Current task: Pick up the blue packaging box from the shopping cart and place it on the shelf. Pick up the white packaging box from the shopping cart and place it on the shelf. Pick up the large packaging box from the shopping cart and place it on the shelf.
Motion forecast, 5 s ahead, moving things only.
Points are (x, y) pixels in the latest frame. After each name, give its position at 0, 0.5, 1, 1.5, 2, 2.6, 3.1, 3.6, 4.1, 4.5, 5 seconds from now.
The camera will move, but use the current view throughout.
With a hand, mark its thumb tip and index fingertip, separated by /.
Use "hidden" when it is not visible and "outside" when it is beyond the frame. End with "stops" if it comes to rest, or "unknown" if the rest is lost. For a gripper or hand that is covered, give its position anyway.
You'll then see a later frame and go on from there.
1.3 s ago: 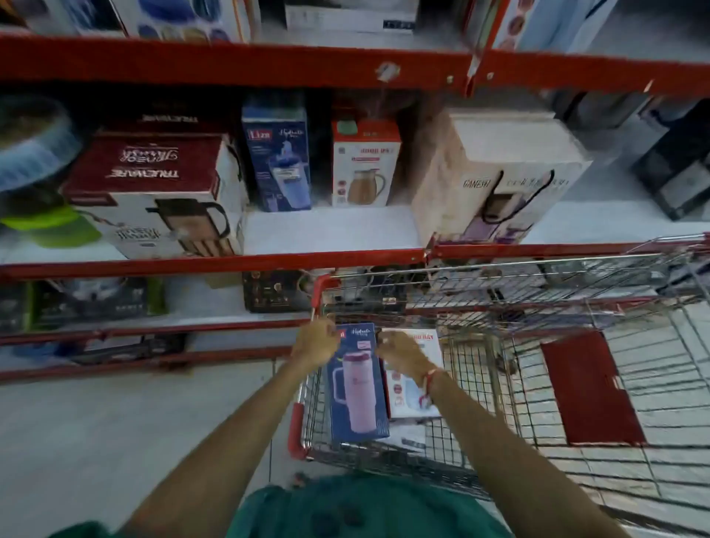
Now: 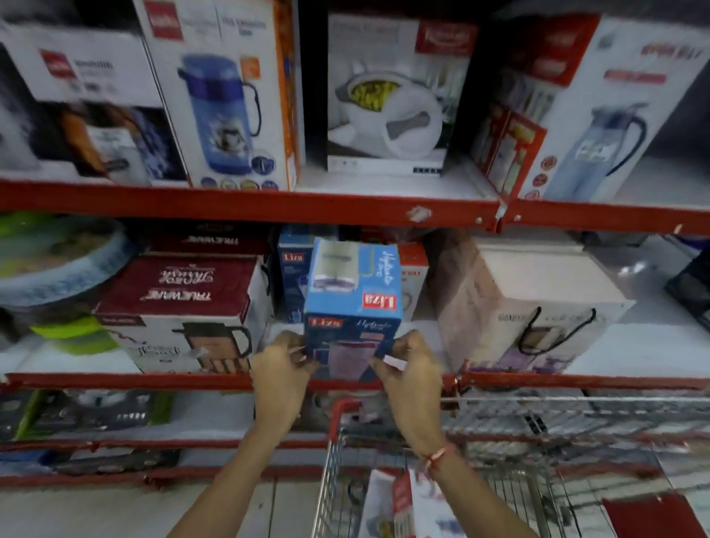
blue Liza tumbler box: (351, 314) (308, 299) stops
white and orange Good Day jug box: (428, 510) (428, 510) (428, 510) (440, 530) (415, 477) (415, 323) (405, 308) (403, 313) stops
large Rishabh casserole box: (378, 508) (378, 508) (378, 508) (378, 508) (378, 508) (378, 508) (378, 508) (411, 518) (410, 523) (432, 463) (428, 378)
left hand: (317, 363)/(310, 352) (293, 340)/(279, 323) (322, 386)/(304, 364) (419, 528)/(413, 533) (378, 497)/(364, 456) (378, 363)/(374, 351) (365, 344)/(362, 338) (369, 455)/(369, 434) outside/(361, 527) (366, 481)/(365, 455) (332, 412)/(334, 368)
right hand: (372, 360)/(390, 354) (335, 325)/(342, 309) (378, 391)/(381, 390) (452, 523)/outside (460, 502)/(451, 470) (444, 357)/(457, 345) (429, 344)/(437, 337) (441, 507)/(448, 487) outside/(459, 533) (494, 481)/(498, 448) (492, 417)/(511, 351)

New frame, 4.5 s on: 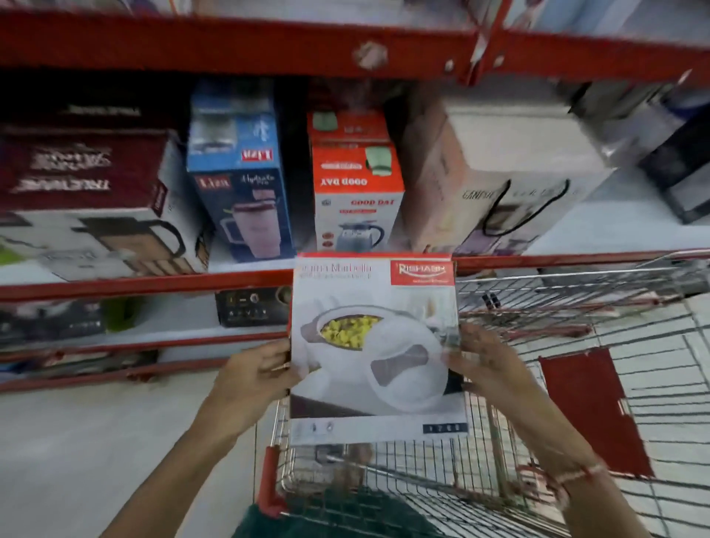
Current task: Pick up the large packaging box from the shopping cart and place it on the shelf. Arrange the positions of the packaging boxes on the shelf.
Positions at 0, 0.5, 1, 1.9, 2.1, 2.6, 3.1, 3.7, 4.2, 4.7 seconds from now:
blue Liza tumbler box: (241, 192) (241, 192) (241, 192) (241, 192) (241, 192) (229, 198) (216, 202) (219, 186) stops
large Rishabh casserole box: (376, 348) (362, 262) outside outside outside stops
left hand: (312, 369)/(313, 345) (258, 307)/(255, 258) outside outside (180, 46)/(184, 20) (113, 115)/(196, 139) (135, 143)/(178, 161) (306, 136)/(349, 169) (307, 154)/(344, 193) outside
right hand: (442, 357)/(449, 328) (442, 300)/(470, 228) outside outside (301, 61)/(296, 40) (253, 207)/(260, 143) (262, 208)/(276, 147) (382, 165)/(408, 172) (376, 182)/(373, 186) outside

